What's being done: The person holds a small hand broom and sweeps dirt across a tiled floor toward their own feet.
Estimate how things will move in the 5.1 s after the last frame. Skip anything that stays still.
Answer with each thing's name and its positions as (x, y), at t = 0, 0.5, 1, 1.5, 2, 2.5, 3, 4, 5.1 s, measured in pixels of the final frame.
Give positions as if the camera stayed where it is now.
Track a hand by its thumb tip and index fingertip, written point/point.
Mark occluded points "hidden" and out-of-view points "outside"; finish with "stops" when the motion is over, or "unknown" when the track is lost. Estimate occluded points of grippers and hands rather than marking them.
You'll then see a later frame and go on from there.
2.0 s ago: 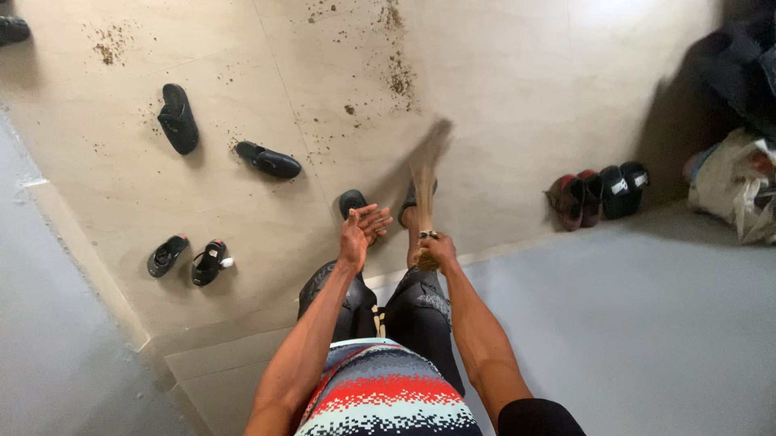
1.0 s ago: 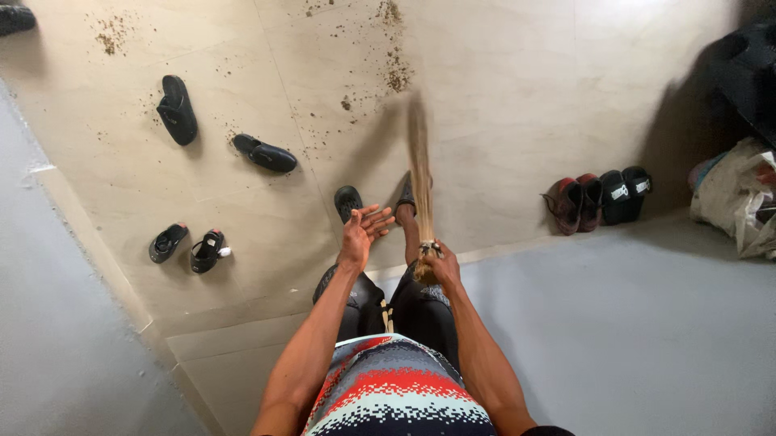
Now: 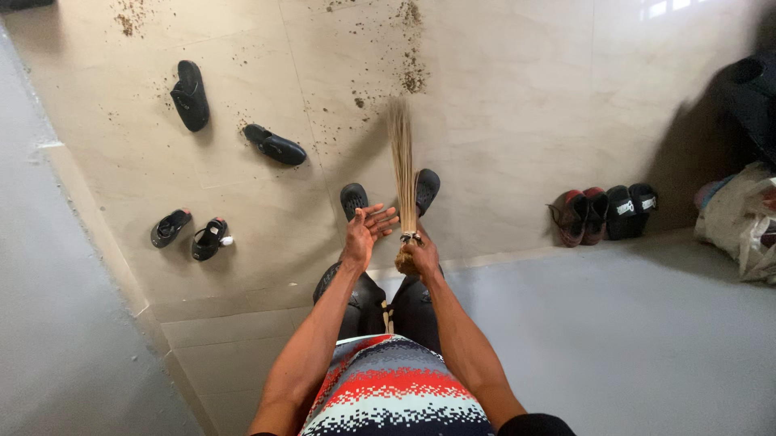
small straw hand broom: (405, 189) (407, 188) (398, 204) (415, 192) (424, 198) (408, 207) (394, 204) (395, 185) (442, 177)
left hand: (359, 210)/(381, 206) (357, 209)/(380, 204) (352, 211)/(375, 206) (356, 206)/(379, 201) (367, 204)/(388, 199) (352, 206)/(375, 203) (338, 211)/(362, 206) (346, 208)/(371, 202) (378, 198)/(398, 191)
right hand: (404, 247)/(412, 234) (412, 245)/(416, 235) (402, 257)/(402, 249) (417, 238)/(419, 230) (423, 254)/(430, 239) (405, 264)/(410, 248) (393, 263)/(396, 246) (402, 235)/(404, 229) (443, 230)/(453, 215)

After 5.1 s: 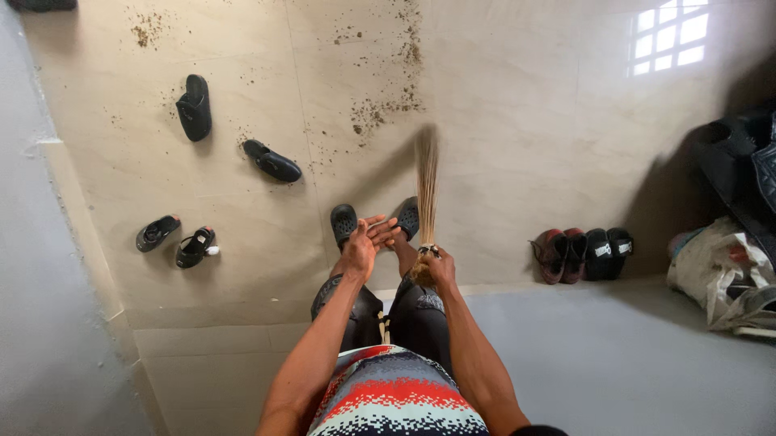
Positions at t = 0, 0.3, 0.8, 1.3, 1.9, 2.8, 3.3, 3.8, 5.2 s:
small straw hand broom: (427, 206) (402, 200) (437, 201) (417, 185) (420, 174) (421, 175) (407, 173) (396, 171) (395, 148)
left hand: (362, 221)/(382, 216) (364, 223)/(384, 217) (373, 212)/(396, 209) (368, 198)/(389, 195) (359, 184)/(380, 183) (350, 172)/(372, 172) (350, 169)/(372, 169) (348, 168)/(371, 168) (343, 152)/(367, 155)
right hand: (424, 257)/(434, 244) (411, 245)/(411, 242) (434, 246)/(439, 236) (420, 246)/(427, 230) (423, 236)/(428, 222) (416, 227)/(426, 217) (409, 232)/(416, 220) (400, 229)/(408, 219) (402, 198)/(407, 192)

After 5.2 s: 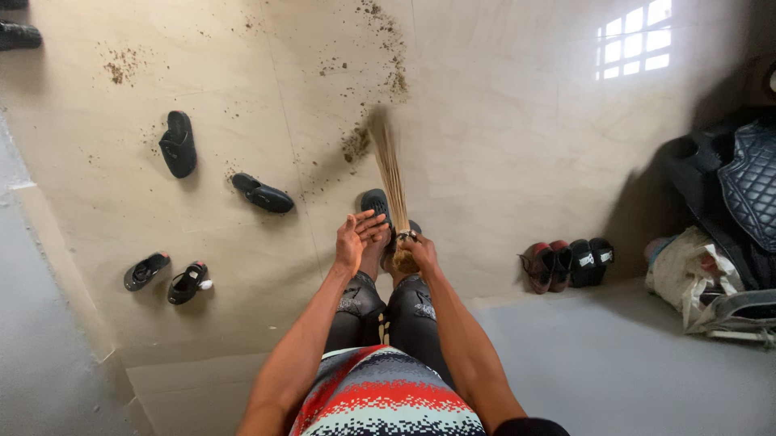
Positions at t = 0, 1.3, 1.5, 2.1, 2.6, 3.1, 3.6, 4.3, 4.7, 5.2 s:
small straw hand broom: (394, 194) (402, 165) (420, 170) (426, 160) (420, 151) (424, 161) (454, 142) (442, 140) (432, 134) (425, 125)
left hand: (351, 217)/(371, 211) (358, 189)/(381, 184) (367, 183)/(389, 178) (376, 177)/(397, 174) (377, 176)/(397, 172) (378, 175)/(397, 171) (377, 168)/(396, 164) (388, 163)/(406, 158) (387, 159)/(406, 155) (398, 147)/(415, 142)
right hand: (404, 244)/(408, 235) (418, 213)/(418, 211) (434, 224)/(432, 213) (446, 222)/(446, 206) (443, 205)/(444, 192) (438, 204)/(438, 196) (461, 192)/(464, 181) (458, 191)/(457, 181) (459, 190)/(457, 176) (450, 172)/(448, 164)

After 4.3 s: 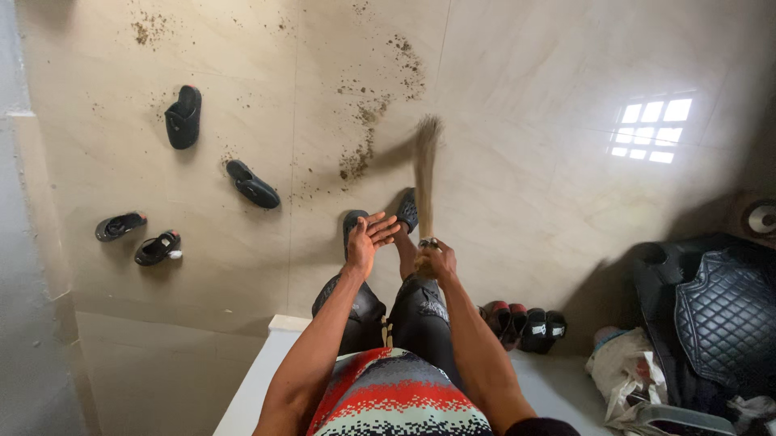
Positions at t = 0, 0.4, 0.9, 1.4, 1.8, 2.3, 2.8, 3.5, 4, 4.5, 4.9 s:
small straw hand broom: (424, 199) (416, 192) (413, 181) (446, 186) (417, 165) (436, 165) (432, 167) (451, 156) (423, 137) (425, 128) (429, 126)
left hand: (361, 220)/(382, 214) (361, 217)/(383, 212) (373, 210)/(393, 204) (379, 202)/(401, 198) (375, 189)/(397, 185) (376, 174)/(398, 173) (374, 165)/(396, 166) (379, 154)/(399, 158) (371, 153)/(392, 153) (367, 143)/(389, 146) (367, 125)/(389, 131)
right hand: (426, 251)/(429, 239) (426, 252)/(430, 236) (423, 231)/(425, 221) (444, 236)/(450, 224) (429, 223)/(434, 211) (437, 211)/(441, 204) (433, 222)/(440, 208) (438, 206)/(450, 199) (431, 201)/(438, 187) (432, 178)/(435, 170) (431, 188)/(437, 176)

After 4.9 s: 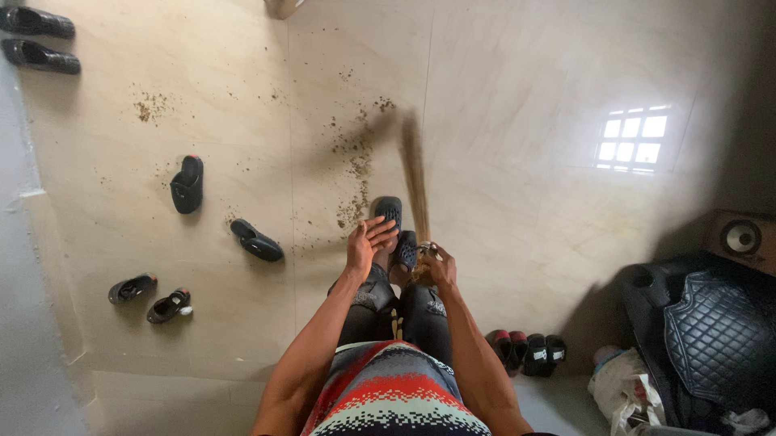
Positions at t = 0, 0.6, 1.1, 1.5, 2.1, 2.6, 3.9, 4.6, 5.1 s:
small straw hand broom: (417, 200) (435, 196) (438, 180) (449, 178) (432, 174) (415, 164) (412, 160) (405, 144) (423, 131)
left hand: (362, 222)/(382, 218) (375, 207)/(394, 204) (392, 195)/(409, 193) (401, 186)/(417, 184) (388, 195)/(405, 190) (381, 197)/(399, 191) (370, 191)/(389, 184) (377, 174)/(397, 166) (372, 157)/(397, 152)
right hand: (424, 257)/(429, 243) (437, 253)/(438, 242) (448, 230)/(449, 224) (455, 230)/(457, 216) (448, 226)/(450, 215) (435, 218)/(439, 201) (443, 217)/(442, 200) (441, 195)/(440, 180) (442, 175)/(442, 168)

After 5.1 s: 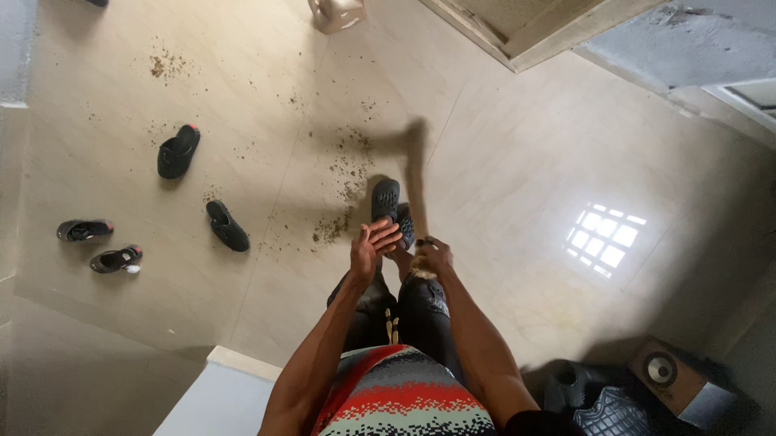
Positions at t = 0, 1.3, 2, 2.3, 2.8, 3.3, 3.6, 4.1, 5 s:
small straw hand broom: (417, 201) (433, 180) (418, 184) (390, 175) (418, 176) (389, 153) (411, 148) (404, 132) (428, 119)
left hand: (361, 225)/(386, 222) (350, 200)/(374, 196) (350, 194)/(373, 192) (350, 195)/(373, 193) (345, 194)/(370, 191) (334, 179)/(359, 176) (331, 170)/(357, 167) (342, 162)/(367, 159) (343, 161)/(369, 157)
right hand: (420, 248)/(423, 238) (426, 231)/(438, 220) (414, 238)/(423, 224) (401, 225)/(406, 213) (419, 223)/(425, 213) (402, 210)/(407, 197) (414, 196)/(423, 184) (415, 195)/(421, 179) (429, 175)/(439, 162)

